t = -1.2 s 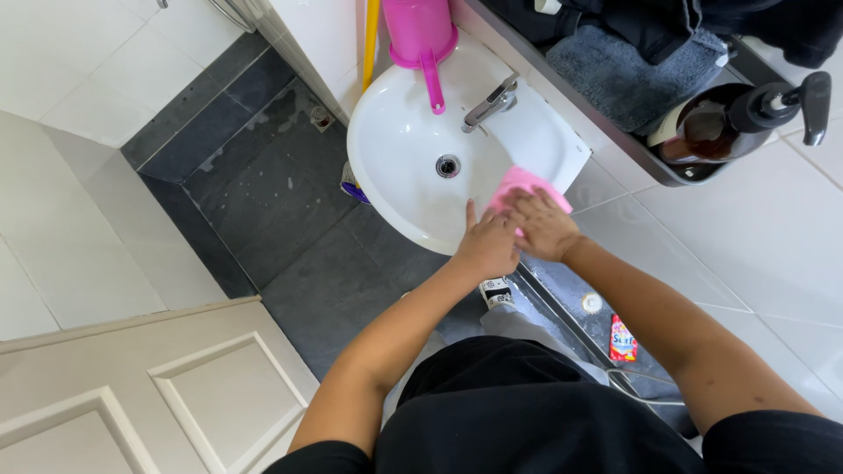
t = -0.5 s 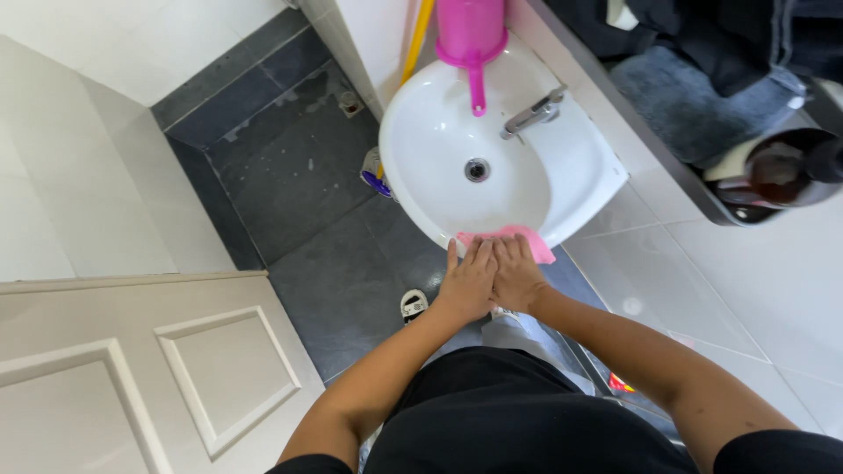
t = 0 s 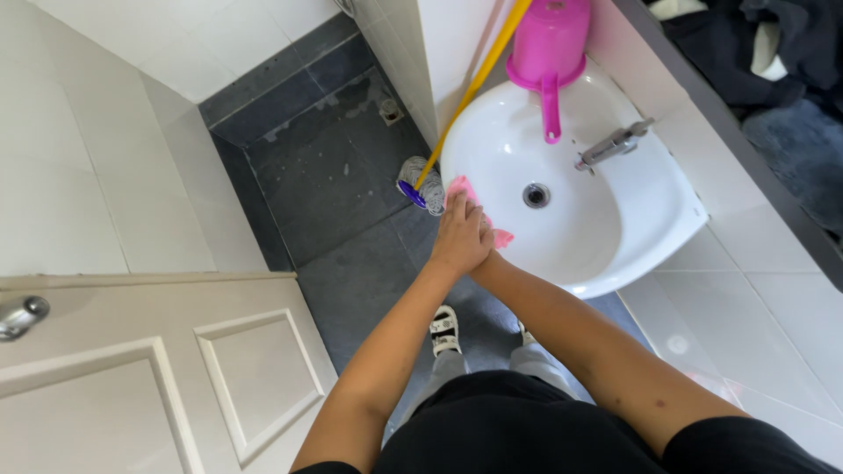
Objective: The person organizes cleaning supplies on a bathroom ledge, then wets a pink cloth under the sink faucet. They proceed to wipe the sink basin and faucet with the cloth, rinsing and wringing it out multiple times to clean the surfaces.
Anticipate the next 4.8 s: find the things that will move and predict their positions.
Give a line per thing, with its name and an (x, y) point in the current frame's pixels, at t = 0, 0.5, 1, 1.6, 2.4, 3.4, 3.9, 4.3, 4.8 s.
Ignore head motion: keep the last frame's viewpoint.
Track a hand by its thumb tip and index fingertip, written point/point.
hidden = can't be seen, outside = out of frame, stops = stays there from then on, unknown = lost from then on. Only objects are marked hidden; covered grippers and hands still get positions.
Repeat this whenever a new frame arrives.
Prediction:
pink cloth: (474, 213) (489, 165) (477, 152) (544, 265) (671, 204) (673, 217) (575, 278) (561, 265) (535, 255)
left hand: (490, 232)/(479, 206) (488, 182)/(489, 159) (488, 175)/(478, 146) (578, 298)/(546, 255) (715, 246)/(696, 191) (717, 265)/(694, 206) (533, 236)/(527, 237) (530, 246)/(530, 244) (499, 252)/(503, 236)
right hand: (447, 222)/(451, 202) (478, 163)/(468, 147) (473, 160)/(466, 145) (570, 238)/(548, 216) (720, 243)/(689, 201) (723, 241)/(684, 204) (582, 272)/(569, 263) (620, 233)/(562, 236) (564, 262)/(561, 243)

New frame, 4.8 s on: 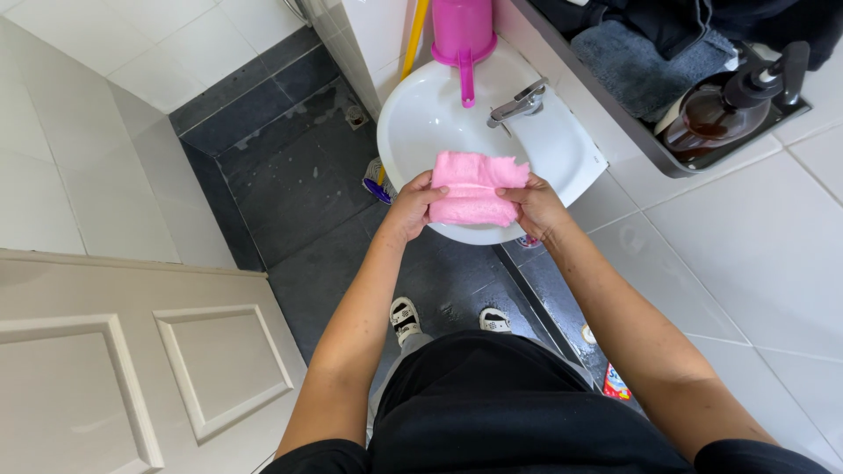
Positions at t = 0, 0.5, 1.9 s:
pink cloth: (476, 188) (467, 208) (502, 195)
left hand: (445, 188)/(449, 175) (439, 183)/(438, 184) (474, 182)/(468, 160)
right hand: (499, 191)/(496, 175) (501, 205)/(487, 204) (520, 205)/(527, 201)

